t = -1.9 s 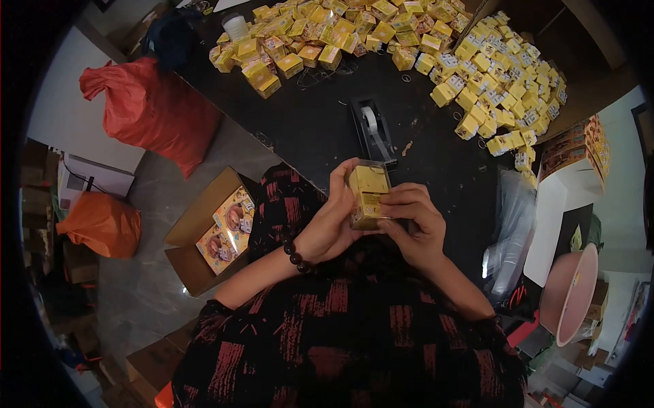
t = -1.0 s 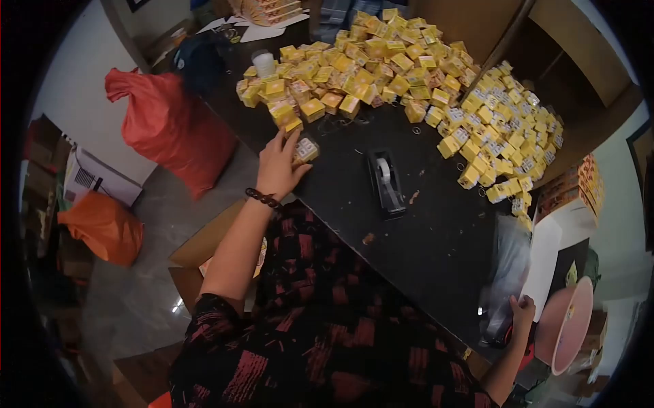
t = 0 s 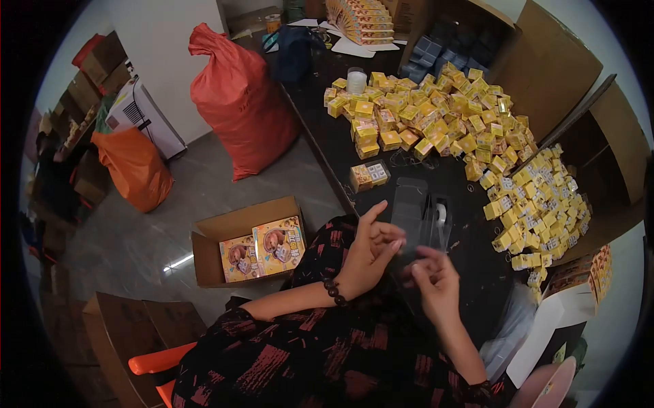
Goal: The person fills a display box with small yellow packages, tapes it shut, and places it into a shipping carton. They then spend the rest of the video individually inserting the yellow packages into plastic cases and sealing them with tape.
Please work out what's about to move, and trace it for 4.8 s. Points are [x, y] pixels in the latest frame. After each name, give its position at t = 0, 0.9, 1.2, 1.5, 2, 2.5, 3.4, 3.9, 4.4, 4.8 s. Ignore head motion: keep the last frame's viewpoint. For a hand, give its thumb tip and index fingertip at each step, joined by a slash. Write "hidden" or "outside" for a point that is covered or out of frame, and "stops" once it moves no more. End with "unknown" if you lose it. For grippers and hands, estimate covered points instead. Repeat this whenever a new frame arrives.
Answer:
clear plastic case: [411, 230] [375, 272] [365, 275] [316, 203] [335, 175] [402, 219] [398, 231] [390, 231] [399, 237] [386, 260]
small yellow box: [368, 149] [368, 149] [368, 149] [370, 142] [362, 223] [425, 213] [412, 226] [398, 225] [390, 236] [373, 261]
left hand: [400, 246]/[387, 207] [362, 282]/[355, 278] [350, 289]/[352, 289] [306, 219]/[317, 195] [361, 233]/[338, 169] [382, 253]/[389, 219] [376, 256]/[390, 230] [376, 258]/[391, 229] [379, 275]/[385, 250] [379, 277]/[380, 244]
right hand: [416, 267]/[417, 253] [370, 281]/[360, 270] [359, 173]/[361, 145] [369, 132]/[371, 121] [368, 232]/[366, 199] [429, 226]/[441, 202] [423, 236]/[430, 215] [411, 239]/[411, 214] [403, 255]/[413, 230] [400, 265]/[402, 250]

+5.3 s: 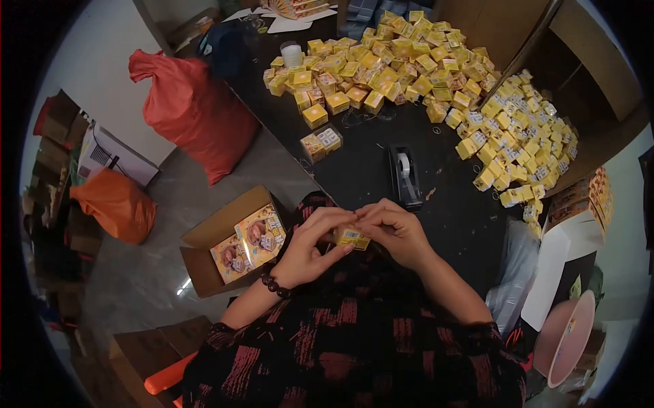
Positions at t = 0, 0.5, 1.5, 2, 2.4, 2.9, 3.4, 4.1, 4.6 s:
clear plastic case: [352, 237] [324, 273] [360, 241] [358, 248] [356, 267] [354, 264] [355, 266] [362, 268] [363, 273]
small yellow box: [353, 239] [304, 268] [353, 252] [353, 260] [358, 279] [351, 277] [350, 280] [356, 280] [358, 285]
yellow keychain cube with white keys: [484, 180] [485, 181] [362, 241] [361, 246] [357, 261] [357, 255] [359, 259] [366, 258] [367, 264]
left hand: [350, 247]/[347, 218] [310, 273]/[327, 250] [362, 265]/[358, 210] [366, 271]/[363, 214] [353, 246]/[377, 235] [360, 272]/[371, 234] [360, 273]/[370, 234] [366, 271]/[376, 238] [368, 276]/[380, 243]
right hand: [363, 232]/[356, 223] [492, 188]/[486, 172] [380, 256]/[381, 244] [379, 260]/[370, 254] [363, 266]/[365, 250] [373, 262]/[365, 243] [366, 251]/[362, 240] [380, 248]/[368, 240] [381, 257]/[371, 250]

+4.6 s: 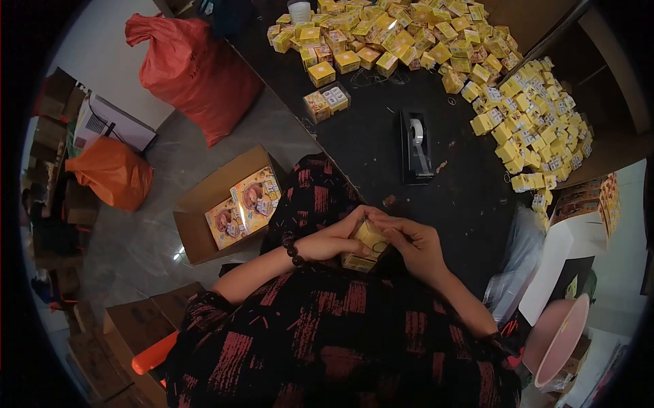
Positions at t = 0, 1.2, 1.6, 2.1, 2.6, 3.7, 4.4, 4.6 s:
clear plastic case: [365, 247] [395, 194] [401, 189] [396, 197] [389, 181] [355, 124] [341, 112] [341, 112]
small yellow box: [359, 260] [385, 206] [385, 207] [385, 209] [391, 196] hidden [332, 117] [332, 117]
yellow keychain cube with white keys: [370, 238] [400, 190] [401, 187] [401, 191] [386, 170] [358, 123] [349, 107] [349, 107]
left hand: [370, 251]/[385, 216] [406, 175]/[416, 164] [407, 197]/[410, 161] [406, 174]/[415, 168] [373, 148]/[401, 159] [360, 136]/[356, 110] [382, 217]/[388, 205] [398, 228]/[407, 216]
right hand: [386, 231]/[375, 223] [428, 182]/[425, 182] [420, 199]/[416, 209] [427, 164]/[424, 166] [424, 191]/[421, 193] [419, 202]/[426, 199] [536, 273]/[542, 275] [496, 298]/[523, 295]

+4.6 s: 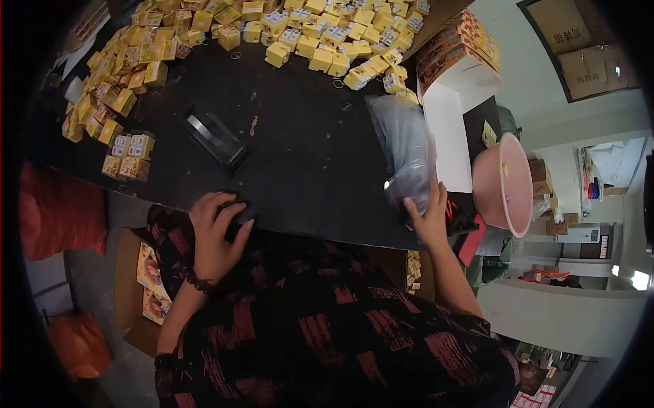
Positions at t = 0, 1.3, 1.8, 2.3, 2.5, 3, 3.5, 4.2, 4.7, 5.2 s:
clear plastic case: hidden [393, 147] [220, 245] [216, 256] [211, 254] [82, 232] [89, 227] [110, 245] [120, 247] [134, 220]
small yellow box: [110, 132] [110, 132] [110, 132] [110, 132] [110, 135] [99, 154] [135, 230] [141, 191] [146, 200] [152, 185]
left hand: [244, 222]/[240, 207] [278, 248]/[276, 216] [228, 249]/[222, 243] [206, 274]/[206, 274] [200, 270]/[210, 255] [88, 259]/[79, 238] [136, 258]/[84, 238] [128, 286]/[103, 263] [133, 288]/[116, 262] [175, 292]/[156, 256]
right hand: [407, 200]/[435, 179] [381, 174]/[392, 170] [231, 255]/[219, 238] [144, 193]/[126, 179] [105, 131]/[90, 132] [88, 171]/[69, 162] [118, 256]/[95, 224] [130, 228]/[106, 175] [135, 228]/[110, 183] [147, 212]/[146, 168]

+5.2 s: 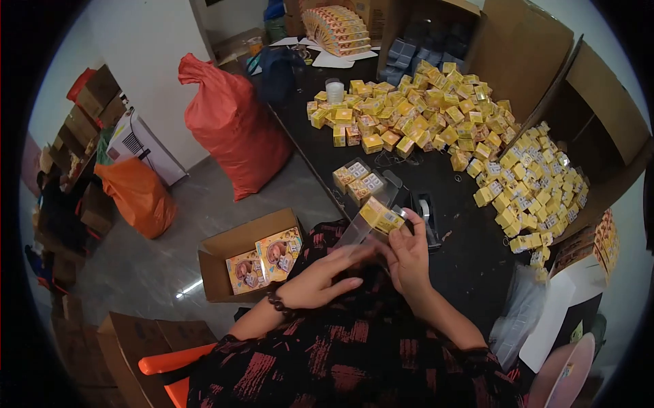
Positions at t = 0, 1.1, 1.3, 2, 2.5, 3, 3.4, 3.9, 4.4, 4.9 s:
clear plastic case: [370, 224] [368, 256] [371, 261] [370, 254] [363, 258] [367, 258] [367, 296] [364, 289] [373, 295] [405, 265]
small yellow box: [381, 216] [367, 259] [369, 263] [357, 261] [347, 265] [362, 271] [369, 310] [359, 303] [369, 306] [395, 273]
yellow keychain cube with white keys: [519, 244] [519, 244] [519, 244] [449, 221] [366, 259] [369, 259] [367, 289] [368, 280] [378, 288] [411, 259]
left hand: [360, 280]/[372, 254] [368, 268]/[368, 240] [369, 266]/[372, 249] [363, 276]/[363, 245] [366, 281]/[369, 245] [368, 277]/[374, 240] [358, 270]/[381, 269] [370, 293]/[378, 269] [380, 269]/[395, 268] [414, 247]/[424, 242]
right hand: [392, 231]/[398, 208] [380, 249]/[376, 244] [389, 261]/[382, 253] [450, 231]/[456, 208] [385, 275]/[382, 264] [380, 273]/[383, 252] [370, 287]/[372, 277] [375, 278]/[373, 268] [387, 286]/[382, 275] [443, 235]/[441, 239]

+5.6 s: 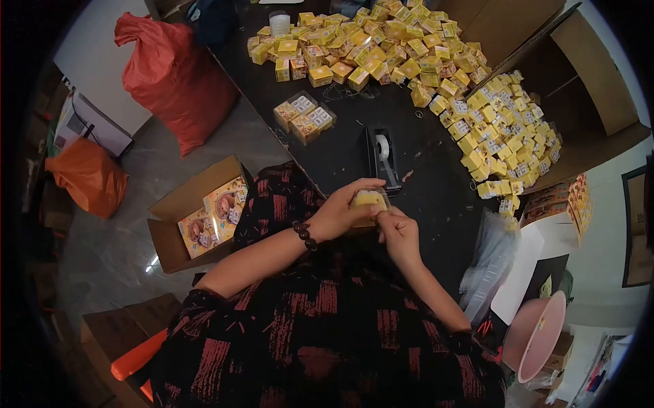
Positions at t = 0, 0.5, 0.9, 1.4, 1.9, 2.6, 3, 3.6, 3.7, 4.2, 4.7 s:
clear plastic case: [369, 205] [366, 214] [364, 196] [342, 151] [323, 141] stops
small yellow box: [354, 223] [356, 225] [367, 211] [339, 176] [315, 146] stops
yellow keychain cube with white keys: [369, 200] [373, 207] [362, 185] [344, 150] [332, 135] stops
black tape dispenser: [382, 158] [382, 158] [382, 158] [382, 158] [389, 157] [417, 159] stops
clear plastic case: hidden hidden hidden hidden [479, 295] [403, 225] [346, 207] [332, 210] [325, 209] [336, 216] [280, 148]
small yellow box: hidden hidden hidden hidden hidden [420, 94] [420, 94] [420, 94] [420, 94] [421, 95] [311, 173]
left hand: [377, 209]/[382, 183] [378, 190]/[385, 186] [350, 165]/[370, 169] [348, 161]/[342, 133] [390, 194]/[373, 151] [391, 252]/[399, 217] [343, 220]/[336, 195] [323, 229]/[325, 225] [317, 233]/[318, 228] [306, 231]/[328, 206] [313, 194]/[289, 135]
right hand: [376, 217]/[375, 226] [398, 194]/[395, 196] [378, 220]/[374, 226] [436, 226]/[451, 215] [477, 305]/[493, 300] [416, 220]/[420, 220] [359, 197]/[362, 200] [333, 235]/[320, 224] [324, 240]/[320, 221] [419, 96]/[431, 88] [315, 190]/[312, 151]

